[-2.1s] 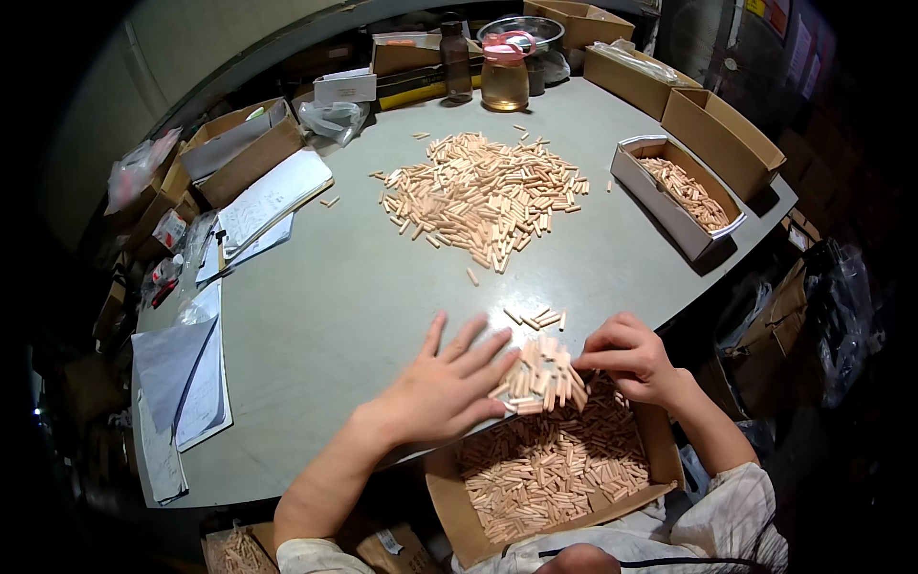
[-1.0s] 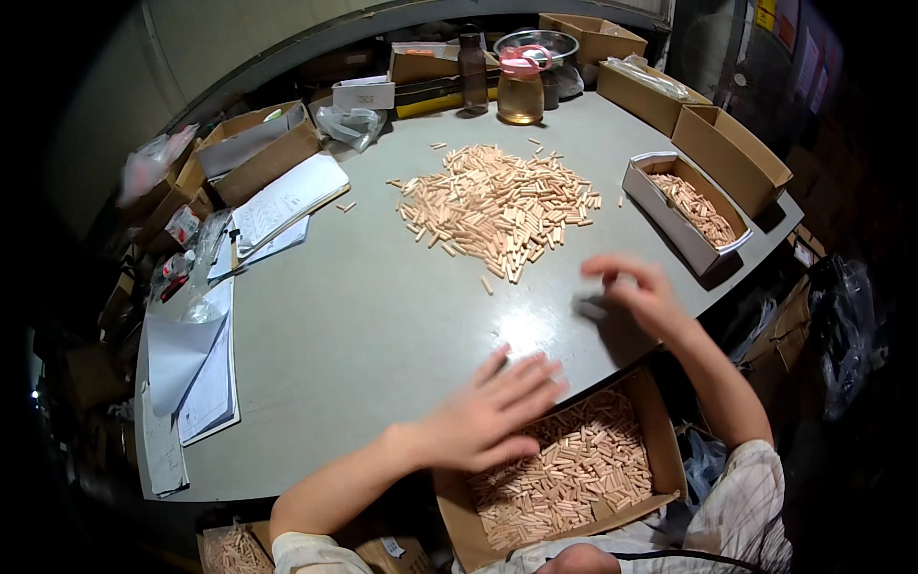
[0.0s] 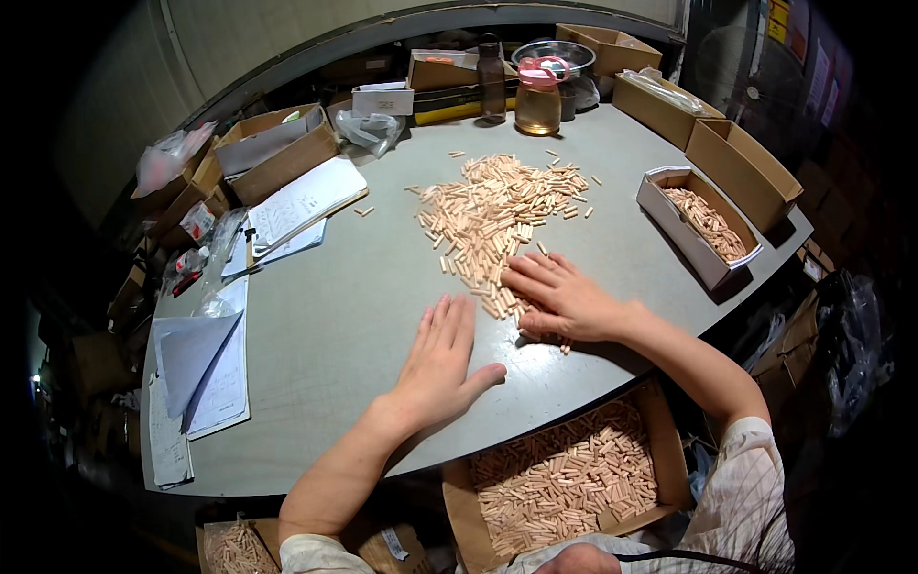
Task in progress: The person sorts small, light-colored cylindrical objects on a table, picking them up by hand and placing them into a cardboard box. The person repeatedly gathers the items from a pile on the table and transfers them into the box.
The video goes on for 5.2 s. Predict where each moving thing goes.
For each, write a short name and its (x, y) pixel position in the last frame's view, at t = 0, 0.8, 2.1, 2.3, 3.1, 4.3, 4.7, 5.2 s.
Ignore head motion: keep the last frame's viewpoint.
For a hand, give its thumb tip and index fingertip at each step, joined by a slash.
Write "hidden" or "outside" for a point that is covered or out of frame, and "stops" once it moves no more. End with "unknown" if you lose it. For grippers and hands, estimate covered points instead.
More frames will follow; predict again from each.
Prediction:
bunch of small wooden dowels: (524, 294) (522, 331) (535, 333) (538, 333) (535, 337) (545, 335) (550, 336) (539, 335)
left hand: (499, 372)/(466, 301) (523, 398)/(486, 323) (488, 370)/(470, 300) (505, 391)/(489, 313) (515, 399)/(490, 312) (512, 397)/(493, 320) (516, 409)/(509, 326) (486, 364)/(451, 297)
right hand: (521, 324)/(507, 275) (535, 373)/(523, 309) (557, 328)/(547, 281) (568, 330)/(558, 292) (585, 319)/(573, 308) (607, 333)/(593, 309) (608, 334)/(591, 311) (590, 329)/(581, 292)

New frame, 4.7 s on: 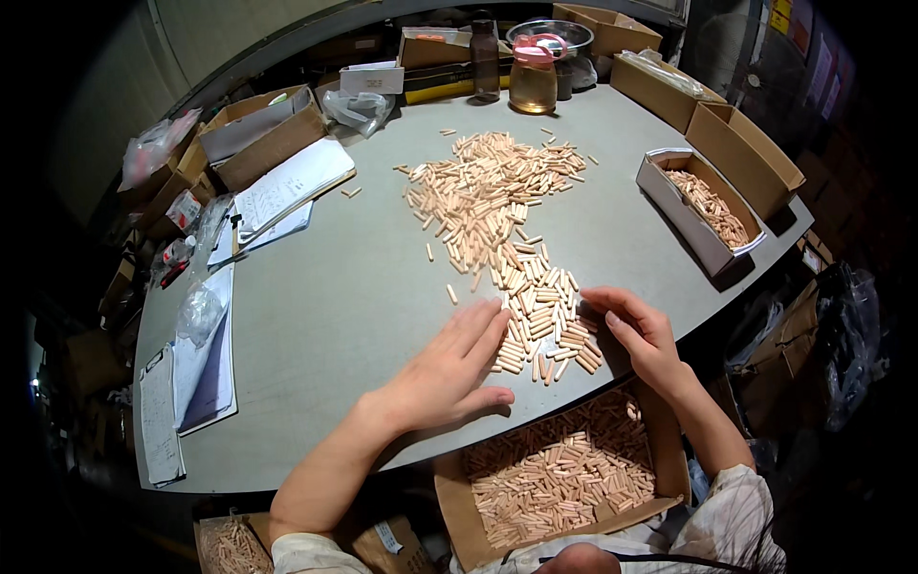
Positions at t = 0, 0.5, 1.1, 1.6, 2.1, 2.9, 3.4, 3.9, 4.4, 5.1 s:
bunch of small wooden dowels: (546, 321) (538, 321) (542, 324) (531, 333) (518, 330) (538, 322) (536, 311) (524, 295) (548, 289) (548, 289)
left hand: (511, 398)/(503, 311) (479, 350)/(442, 280) (491, 382)/(474, 299) (493, 385)/(477, 302) (499, 388)/(482, 302) (533, 460)/(549, 361) (456, 348)/(484, 310) (437, 399)/(426, 390) (530, 405)/(513, 406) (529, 335)/(533, 353)
right hand: (607, 320)/(590, 296) (588, 315)/(578, 275) (613, 321)/(598, 287) (629, 354)/(608, 346) (619, 371)/(589, 363) (622, 338)/(599, 337) (572, 330)/(561, 309) (555, 315)/(560, 307) (564, 301)/(567, 298) (561, 342)/(542, 324)

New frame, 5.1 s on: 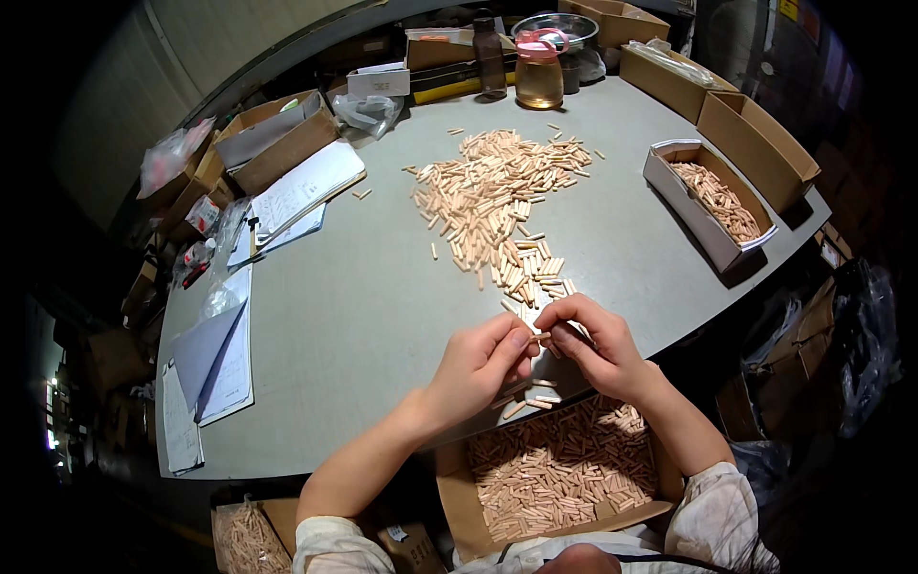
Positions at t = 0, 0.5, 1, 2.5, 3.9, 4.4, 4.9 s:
bunch of small wooden dowels: (534, 280) (534, 280) (534, 280) (549, 294) (535, 325) (543, 328) (557, 329)
small wooden dowel: (541, 337) (536, 340) (613, 287) hidden hidden hidden hidden
left hand: (525, 331)/(531, 349) (523, 334)/(530, 353) (513, 357)/(516, 349) (517, 375)/(547, 346) (545, 398)/(516, 309) (535, 381)/(502, 297) (547, 417)/(542, 326)
right hand: (560, 339)/(541, 321) (552, 338)/(549, 332) (625, 287)/(627, 286) (604, 364)/(595, 354) (561, 365)/(563, 283) (581, 318)/(570, 256) (617, 298)/(610, 261)

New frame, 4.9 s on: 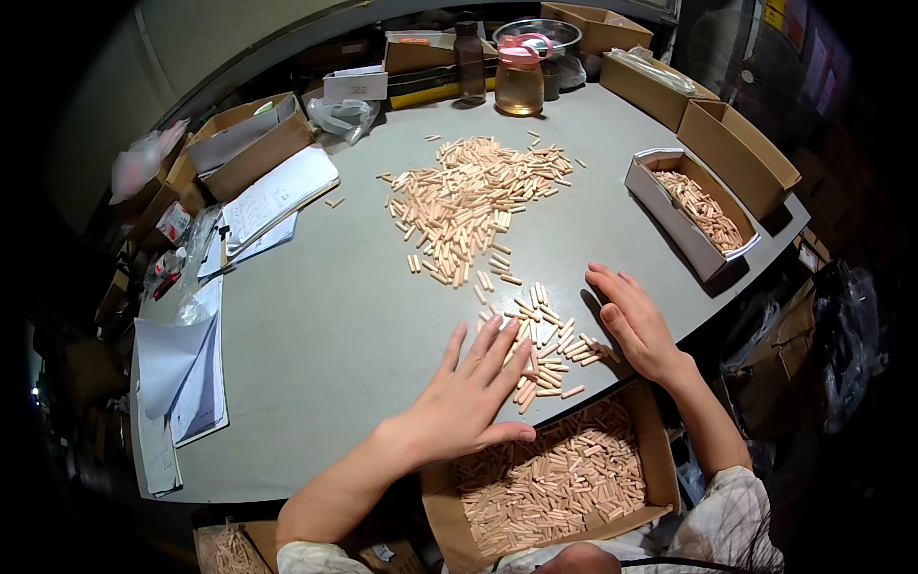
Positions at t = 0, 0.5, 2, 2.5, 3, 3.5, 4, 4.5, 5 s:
bunch of small wooden dowels: hidden hidden hidden hidden hidden (536, 171) (536, 171) (543, 172) (506, 224)
left hand: (532, 434)/(525, 341) (528, 426)/(517, 333) (460, 358)/(465, 341) (493, 391)/(498, 374) (489, 383)/(513, 364) (479, 351)/(487, 309) (519, 450)/(576, 429) (485, 335)/(429, 280) (485, 342)/(428, 282)
right hand: (601, 311)/(593, 273) (606, 306)/(599, 272) (637, 341)/(614, 326) (633, 347)/(610, 328) (611, 352)/(581, 341) (572, 339)/(519, 323) (646, 362)/(623, 356) (561, 157)/(582, 142) (498, 206)/(487, 191)

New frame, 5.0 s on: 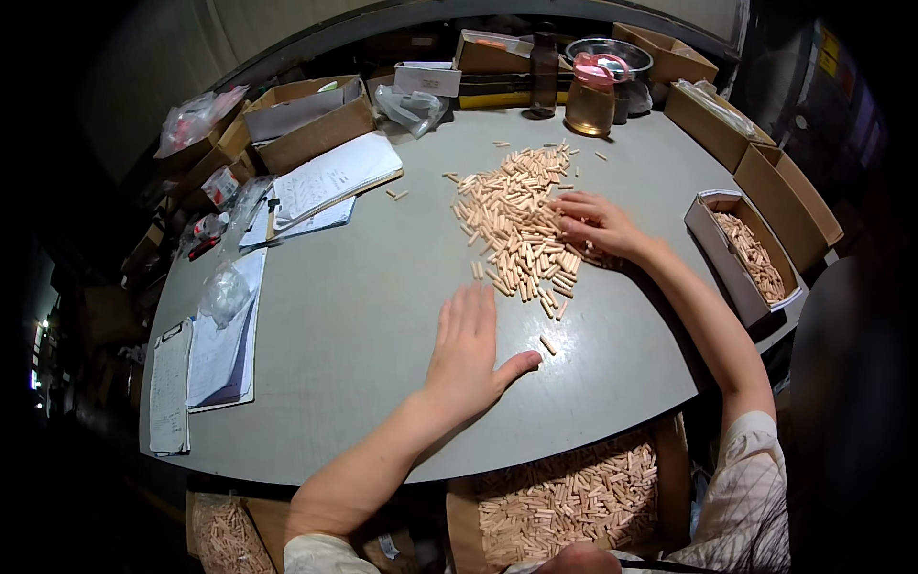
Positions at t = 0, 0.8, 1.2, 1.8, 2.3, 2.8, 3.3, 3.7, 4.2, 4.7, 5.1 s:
bunch of small wooden dowels: (568, 244) (561, 344) (572, 350) (575, 351) (577, 353) (578, 359) (572, 368) (584, 354) stops
small wooden dowel: hidden hidden hidden hidden hidden hidden hidden hidden hidden (590, 322) (581, 389)
left hand: (534, 359)/(487, 291) (567, 421)/(538, 331) (566, 420)/(542, 332) (564, 413)/(537, 330) (566, 415)/(548, 335) (563, 405)/(532, 327) (566, 402)/(532, 322) unknown
right hand: (561, 224)/(551, 207) (571, 366)/(557, 319) (579, 385)/(583, 319) (570, 389)/(569, 323) (565, 370)/(573, 303) (553, 324)/(539, 300) (558, 291)/(543, 290) (558, 287)/(537, 282) (556, 286)/(554, 282) (597, 333)/(587, 321) (596, 397)/(592, 373)

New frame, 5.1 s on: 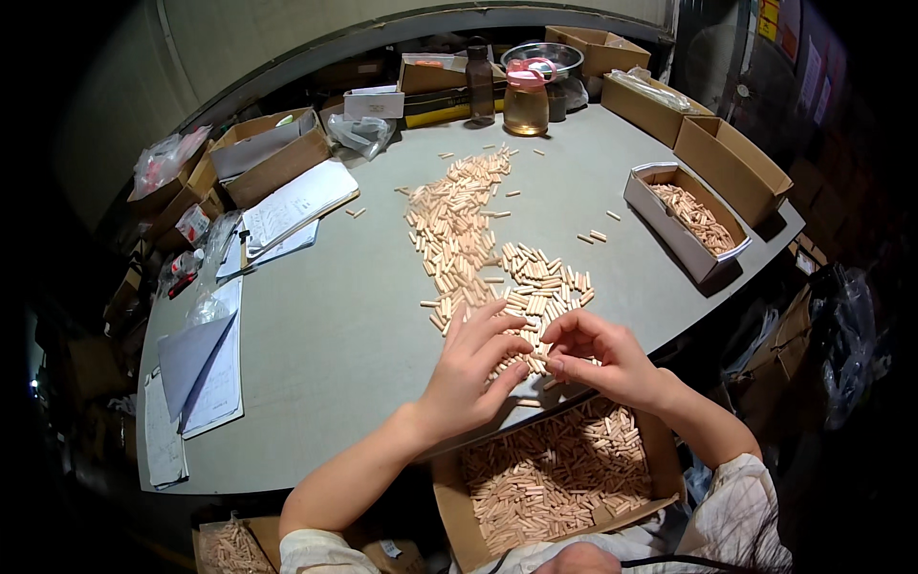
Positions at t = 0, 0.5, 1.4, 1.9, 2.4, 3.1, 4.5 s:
left hand: (524, 369)/(521, 350) (522, 380)/(521, 367) (508, 363)/(486, 308) (493, 343)/(476, 296) (481, 329)/(470, 290) (438, 304)/(429, 270) (459, 339)/(460, 349)
right hand: (554, 361)/(547, 342) (552, 369)/(547, 352) (617, 331)/(596, 310) (556, 332)/(546, 321) (708, 227)/(701, 204) (593, 292)/(587, 281) (533, 349)/(523, 340)

